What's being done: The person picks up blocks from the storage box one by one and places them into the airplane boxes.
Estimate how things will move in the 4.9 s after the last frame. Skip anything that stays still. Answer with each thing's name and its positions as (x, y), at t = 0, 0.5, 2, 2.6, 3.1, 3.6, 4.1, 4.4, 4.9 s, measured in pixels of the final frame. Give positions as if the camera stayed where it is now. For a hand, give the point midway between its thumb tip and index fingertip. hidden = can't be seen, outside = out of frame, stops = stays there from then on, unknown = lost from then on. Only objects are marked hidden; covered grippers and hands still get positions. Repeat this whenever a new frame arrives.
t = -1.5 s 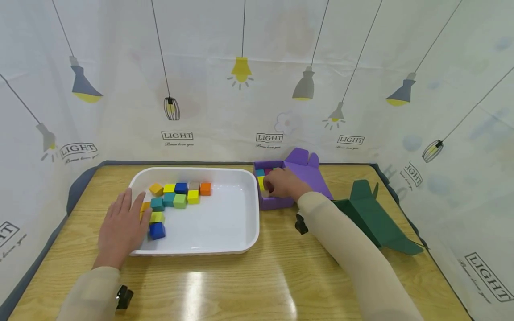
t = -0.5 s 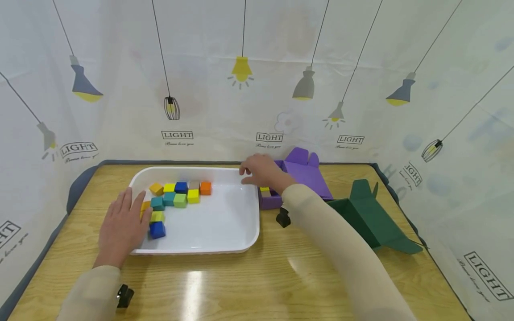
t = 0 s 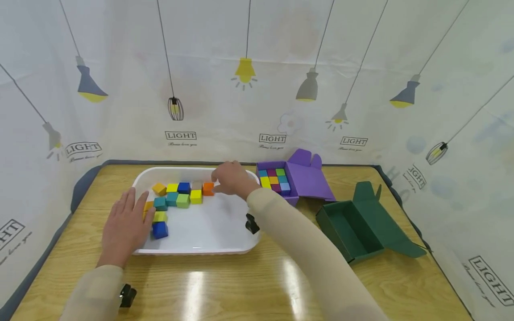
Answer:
orange block: (208, 189) (206, 189) (227, 176) (272, 170) (280, 188) (277, 191) stops
right hand: (217, 186) (214, 191) (230, 176) (273, 172) (280, 187) (278, 190) (279, 192) (278, 188) (270, 176)

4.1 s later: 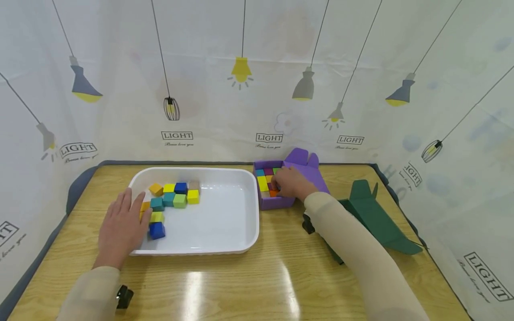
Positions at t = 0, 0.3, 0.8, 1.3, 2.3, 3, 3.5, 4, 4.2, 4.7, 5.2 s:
yellow block: (193, 196) (193, 196) (193, 196) (193, 196) (192, 197) (192, 202) (201, 195) (236, 177) (259, 170) (284, 185) (284, 189)
right hand: (276, 191) (275, 187) (267, 176) (222, 178) (198, 194) (196, 200) (206, 195) (238, 178) (260, 173) (283, 184) (285, 190)

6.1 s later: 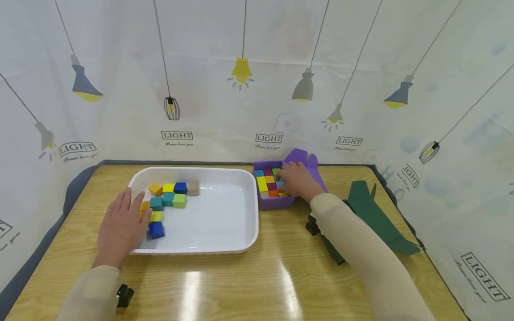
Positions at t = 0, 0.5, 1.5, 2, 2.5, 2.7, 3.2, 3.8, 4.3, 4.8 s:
purple cardboard box: (290, 183) (292, 182) (306, 178) (310, 176) (326, 175) (332, 174) (342, 173) stops
dark green cardboard box: (369, 223) (369, 223) (369, 223) (369, 223) (369, 223) (369, 223) (369, 223) (374, 224) (368, 225) (331, 225)
yellow block: (283, 193) hidden hidden hidden hidden hidden hidden (340, 184) stops
right hand: (276, 186) (265, 182) (277, 180) (281, 181) (297, 180) (304, 179) (317, 180) (336, 190) (334, 197) (302, 198)

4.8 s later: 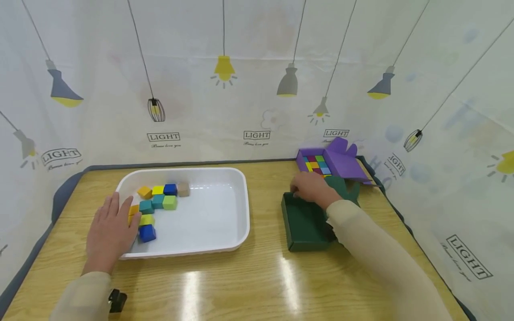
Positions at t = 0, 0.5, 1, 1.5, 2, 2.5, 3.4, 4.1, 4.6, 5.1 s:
dark green cardboard box: (320, 218) (304, 217) (306, 217) (295, 217) (271, 211) (272, 212) (265, 211) (260, 207) stops
white plastic tray: (181, 212) (181, 212) (181, 212) (180, 212) (161, 212) (160, 212) (155, 214) (147, 214) stops
right hand: (292, 193) (280, 183) (296, 189) (277, 187) (257, 183) (267, 189) (257, 209) (250, 205) (249, 205) unknown

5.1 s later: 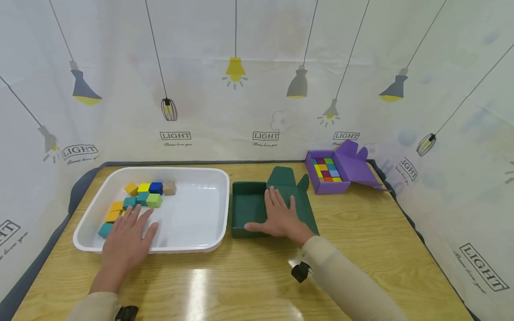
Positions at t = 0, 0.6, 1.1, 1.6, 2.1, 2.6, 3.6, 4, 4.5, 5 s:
tan wooden block: (169, 187) (169, 187) (169, 187) (176, 183) hidden hidden (220, 173) (241, 181) (243, 189) (245, 194)
left hand: (160, 214) (161, 210) (169, 189) (175, 187) (174, 186) (173, 189) (224, 174) (245, 182) (246, 189) (248, 191)

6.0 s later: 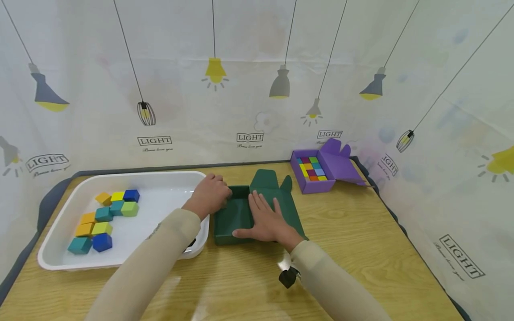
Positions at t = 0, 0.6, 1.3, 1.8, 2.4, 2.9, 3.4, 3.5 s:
light green block: (129, 209) (129, 209) (129, 209) (131, 210) (133, 208) (175, 181) (221, 185) (229, 189)
left hand: (228, 199) (215, 184) (136, 201) (135, 205) (137, 204) (177, 182) (222, 184) (229, 188)

